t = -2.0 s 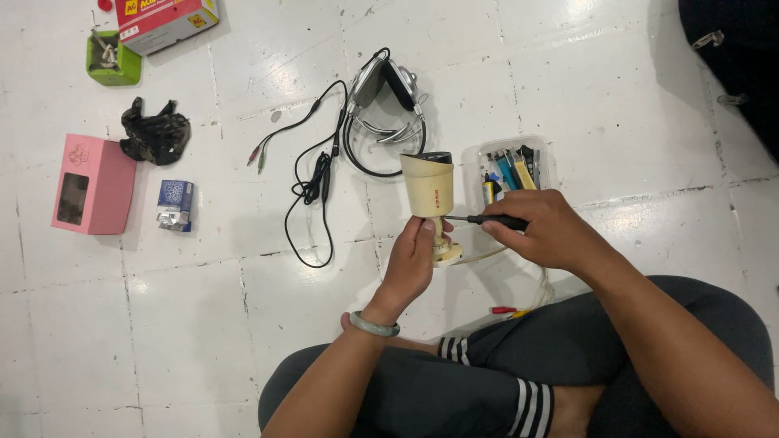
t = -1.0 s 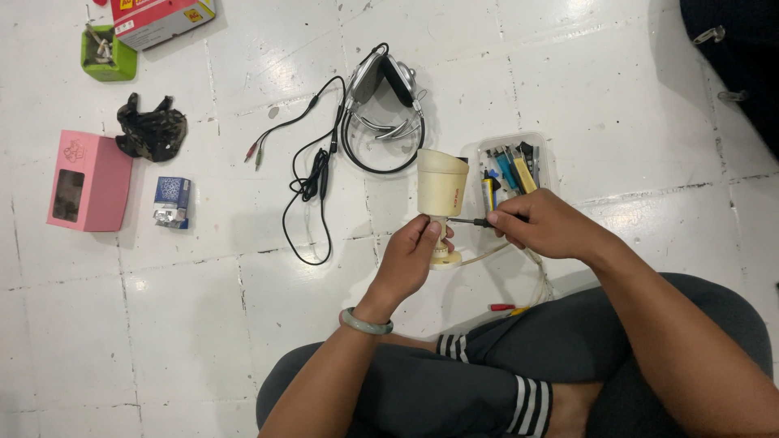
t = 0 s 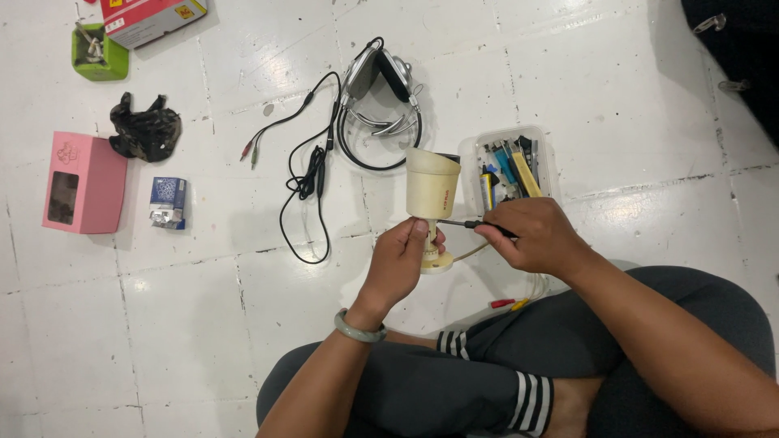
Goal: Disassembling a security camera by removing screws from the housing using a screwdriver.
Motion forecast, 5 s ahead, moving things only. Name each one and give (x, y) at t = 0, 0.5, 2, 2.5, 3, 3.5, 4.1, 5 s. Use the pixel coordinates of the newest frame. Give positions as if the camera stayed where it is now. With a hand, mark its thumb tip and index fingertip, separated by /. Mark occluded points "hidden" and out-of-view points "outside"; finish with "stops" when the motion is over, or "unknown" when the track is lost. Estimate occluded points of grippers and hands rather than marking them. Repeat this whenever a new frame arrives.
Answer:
black-handled screwdriver: (480, 226) (477, 229) (476, 219) (491, 211) (490, 204) (488, 199) (485, 205) (484, 207)
left hand: (422, 219)/(444, 242) (415, 217)/(440, 241) (417, 216)/(443, 229) (425, 219)/(445, 225) (423, 216)/(446, 222) (417, 214)/(441, 220) (423, 211)/(445, 217) (427, 215)/(450, 224)
right hand: (481, 225)/(485, 221) (478, 231)/(480, 222) (472, 223)/(484, 215) (497, 214)/(491, 212) (514, 173)/(506, 205) (497, 202)/(500, 197) (495, 199)/(489, 207) (486, 208)/(486, 201)

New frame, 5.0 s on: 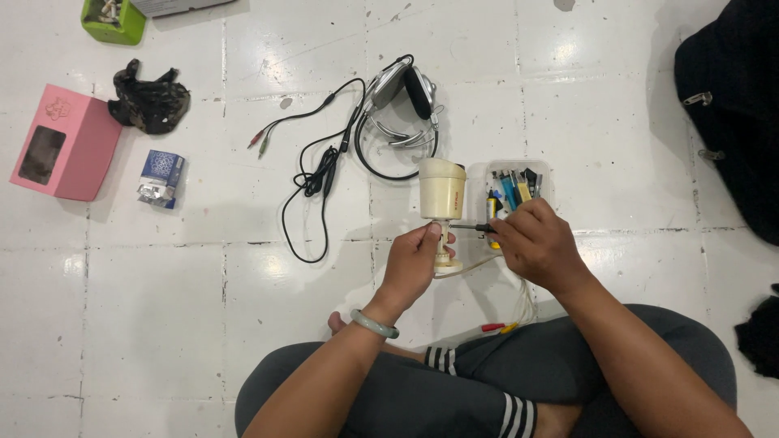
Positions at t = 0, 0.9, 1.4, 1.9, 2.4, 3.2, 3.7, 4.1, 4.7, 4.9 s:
left hand: (435, 228)/(453, 240) (432, 223)/(451, 235) (430, 223)/(447, 235) (431, 222)/(450, 234) (436, 228)/(452, 237) (429, 223)/(446, 228) stops
right hand: (490, 229)/(492, 223) (488, 230)/(492, 219) (478, 233)/(486, 214) (476, 234)/(483, 221) (489, 231)/(486, 223) (486, 234)/(483, 227) (491, 223)/(472, 202) (495, 237)/(490, 232) stops

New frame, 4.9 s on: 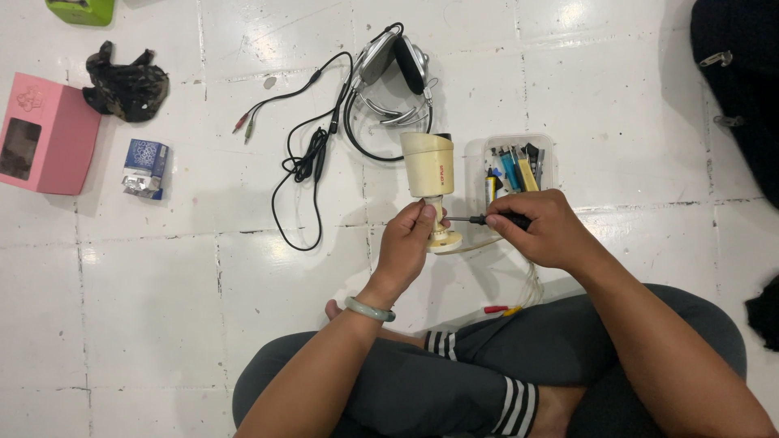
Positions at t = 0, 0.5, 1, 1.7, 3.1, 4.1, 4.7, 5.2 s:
cream security camera with mount: (430, 179) (432, 181) (438, 185) (445, 194) (432, 182) stops
black-handled screwdriver: (487, 220) (487, 220) (487, 229) (483, 239) (476, 226) (474, 220) (473, 221) (472, 226)
left hand: (428, 205)/(442, 209) (427, 206)/(445, 214) (429, 211)/(445, 215) (433, 221)/(443, 232) (424, 209)/(435, 212) stops
right hand: (493, 216)/(487, 215) (495, 215)/(488, 219) (495, 217)/(500, 246) (483, 238)/(486, 251) (474, 234)/(482, 228) (469, 228)/(476, 210) (469, 225)/(477, 219) (480, 225)/(479, 224)

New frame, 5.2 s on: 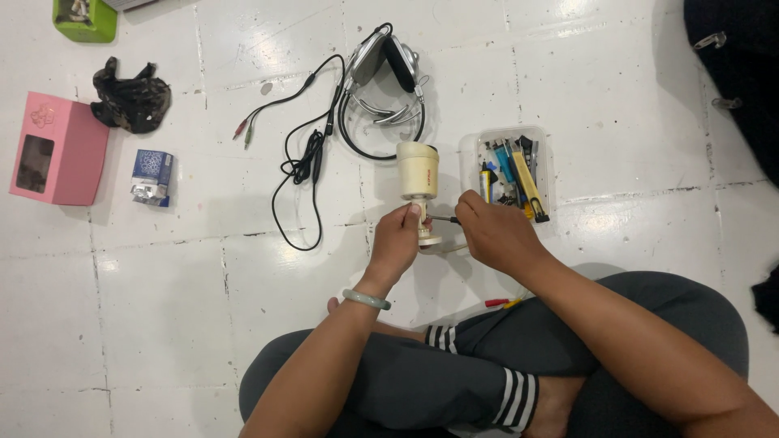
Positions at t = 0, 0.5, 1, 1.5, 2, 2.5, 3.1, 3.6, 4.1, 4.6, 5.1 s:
black-handled screwdriver: (461, 220) (460, 220) (462, 220) (466, 216) (465, 214) (462, 215) (473, 197) (472, 210) (474, 217) stops
left hand: (413, 208)/(422, 209) (418, 207)/(422, 206) (419, 210)/(432, 213) (419, 211)/(435, 215) (425, 203)/(438, 208) (430, 209)/(440, 213) (423, 200)/(433, 201) (425, 208)/(438, 213) (421, 215)/(435, 221) stops
right hand: (469, 218)/(468, 217) (462, 222)/(471, 228) (456, 224)/(468, 220) (460, 223)/(462, 215) (448, 206)/(450, 219) (445, 210)/(447, 220) (470, 200)/(462, 181) (471, 216)/(476, 208) (479, 229)/(473, 207) (479, 228)/(471, 213) (483, 224)/(473, 214)

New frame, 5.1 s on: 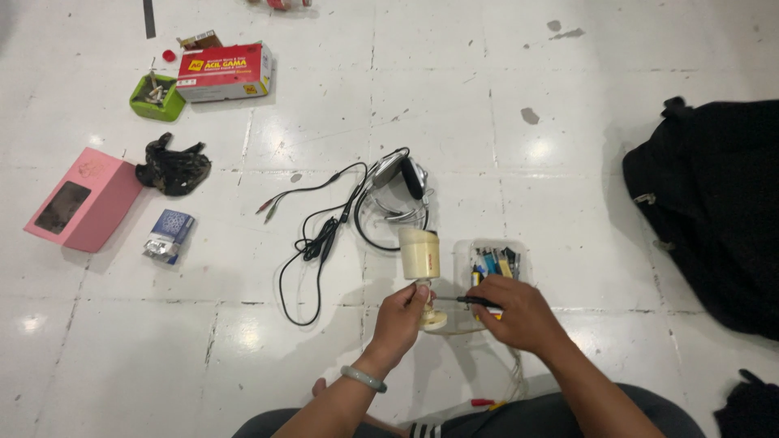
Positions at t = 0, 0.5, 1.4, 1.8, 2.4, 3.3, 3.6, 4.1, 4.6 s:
black-handled screwdriver: (470, 301) (473, 294) (469, 296) (466, 306) (460, 307) (456, 310) (455, 306) stops
left hand: (424, 291)/(434, 301) (422, 281)/(431, 288) (423, 281)/(432, 289) (426, 289)/(430, 293) (421, 286)/(427, 298) (420, 288)/(424, 299) (416, 287)/(422, 297) stops
right hand: (480, 309)/(472, 298) (477, 295)/(472, 289) (473, 294)/(466, 291) (471, 298)/(471, 318) (459, 313)/(462, 302) (460, 316)/(465, 307) (454, 312)/(464, 306) (454, 314)/(463, 306) (456, 312)/(459, 300)

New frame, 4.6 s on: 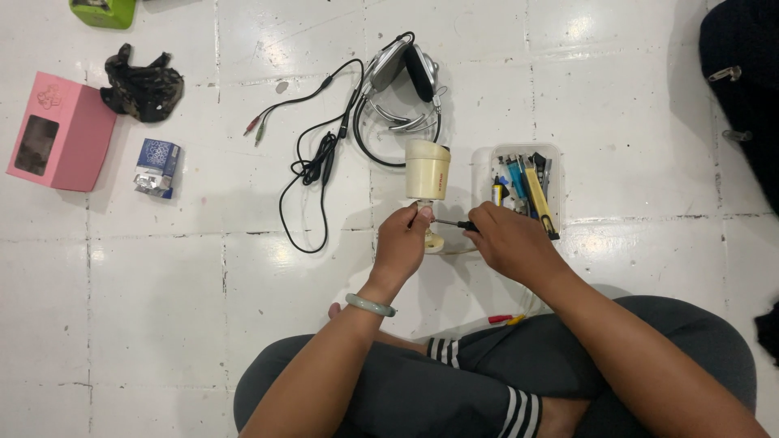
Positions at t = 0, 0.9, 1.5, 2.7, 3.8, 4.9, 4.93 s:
cream security camera with mount: (427, 183) (434, 188) (420, 190) (469, 193) (457, 203) (473, 185) (473, 183)
black-handled screwdriver: (470, 225) (469, 232) (486, 234) (497, 221) (498, 213) (507, 218) (509, 217)
left hand: (425, 208)/(433, 217) (430, 215)/(438, 224) (417, 214)/(424, 229) (455, 244)/(454, 212) (462, 237)/(457, 205) (474, 255)/(441, 226) (474, 255)/(441, 225)
right hand: (475, 233)/(477, 220) (475, 236)/(475, 225) (488, 237)/(485, 232) (467, 215)/(477, 193) (466, 223)/(488, 174) (483, 213)/(483, 193) (485, 212)/(484, 193)

